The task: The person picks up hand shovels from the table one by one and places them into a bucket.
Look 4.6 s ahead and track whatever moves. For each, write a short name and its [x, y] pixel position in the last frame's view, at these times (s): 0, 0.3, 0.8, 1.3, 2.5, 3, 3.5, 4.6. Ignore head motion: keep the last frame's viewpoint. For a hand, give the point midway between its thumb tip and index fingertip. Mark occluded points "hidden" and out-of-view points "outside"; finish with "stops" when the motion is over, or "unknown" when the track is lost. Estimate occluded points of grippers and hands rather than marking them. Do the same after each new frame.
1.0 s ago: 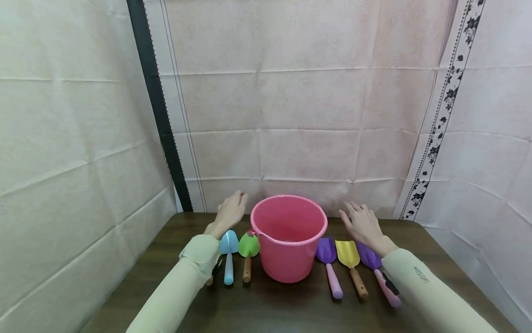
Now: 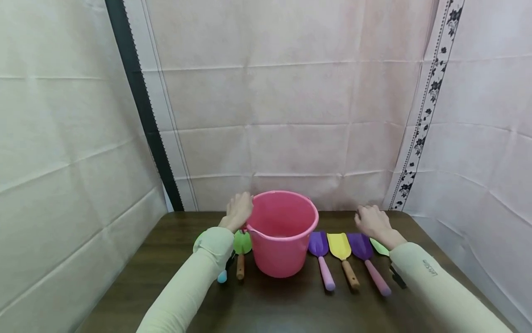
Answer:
light green hand shovel: [381, 248] [381, 248] [381, 248] [379, 242] hidden [382, 230] [377, 222] [376, 209]
right hand: [357, 217] [368, 233] unknown

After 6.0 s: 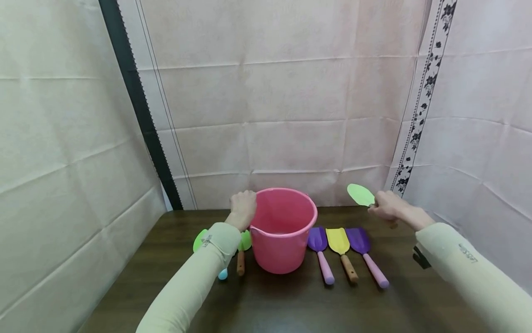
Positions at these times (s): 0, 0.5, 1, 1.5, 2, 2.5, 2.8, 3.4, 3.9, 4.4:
light green hand shovel: [364, 197] [361, 191] [358, 186] [348, 183] [343, 181] [328, 178] [320, 180] [298, 190] [289, 200] [282, 210]
right hand: [372, 213] [370, 208] [367, 202] [359, 199] [354, 197] [341, 192] [334, 193] [316, 198] [305, 206] [296, 212]

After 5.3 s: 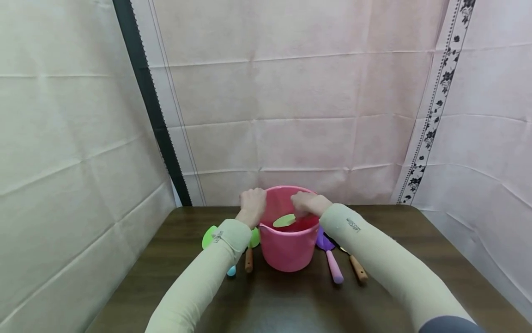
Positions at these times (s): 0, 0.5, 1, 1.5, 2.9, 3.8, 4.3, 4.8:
light green hand shovel: [287, 220] [290, 225] stops
purple shovel with pink handle: [380, 253] [380, 253] [380, 253] [380, 253] [380, 253] [380, 253] [380, 253] [371, 242]
right hand: [296, 215] [298, 217] [300, 222] [300, 223] [355, 200] [373, 245] [373, 252] [375, 256]

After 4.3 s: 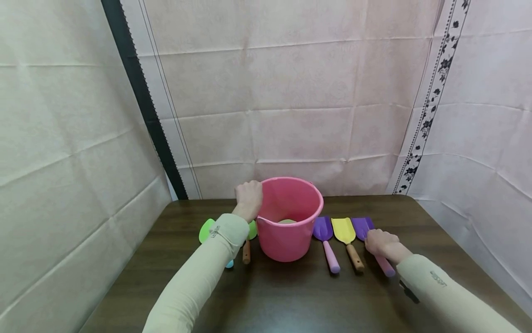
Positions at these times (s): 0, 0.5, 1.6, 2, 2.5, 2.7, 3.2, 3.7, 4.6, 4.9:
purple shovel with pink handle: [365, 235] [367, 237] [367, 227] [365, 218] [360, 210] [358, 207] [353, 201] [348, 193] [343, 182] [342, 178]
right hand: [368, 243] [370, 247] [370, 232] [368, 224] [363, 215] [361, 213] [356, 208] [351, 202] [346, 189] [344, 185]

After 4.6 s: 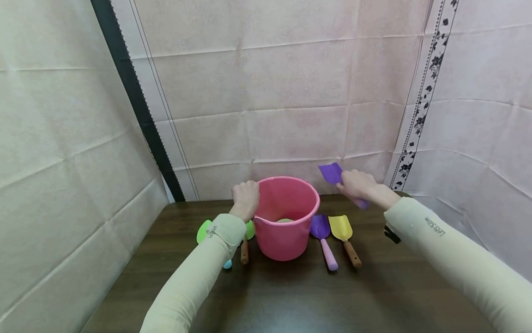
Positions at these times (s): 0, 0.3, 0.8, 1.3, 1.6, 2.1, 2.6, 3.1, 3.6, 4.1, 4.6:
purple shovel with pink handle: [338, 179] [336, 176] [329, 173] [324, 170] [321, 169] [311, 175] [298, 186] [290, 194] [285, 201] [282, 204] [279, 209]
right hand: [341, 187] [339, 183] [333, 179] [327, 175] [323, 175] [314, 182] [301, 192] [293, 200] [287, 206] [283, 210] [281, 212]

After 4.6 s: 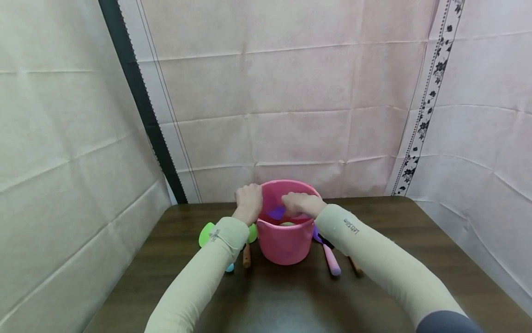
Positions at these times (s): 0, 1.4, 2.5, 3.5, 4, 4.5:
purple shovel with pink handle: [283, 212] [280, 222] stops
right hand: [284, 214] [285, 225] [284, 226] [276, 201] [314, 171] [340, 206]

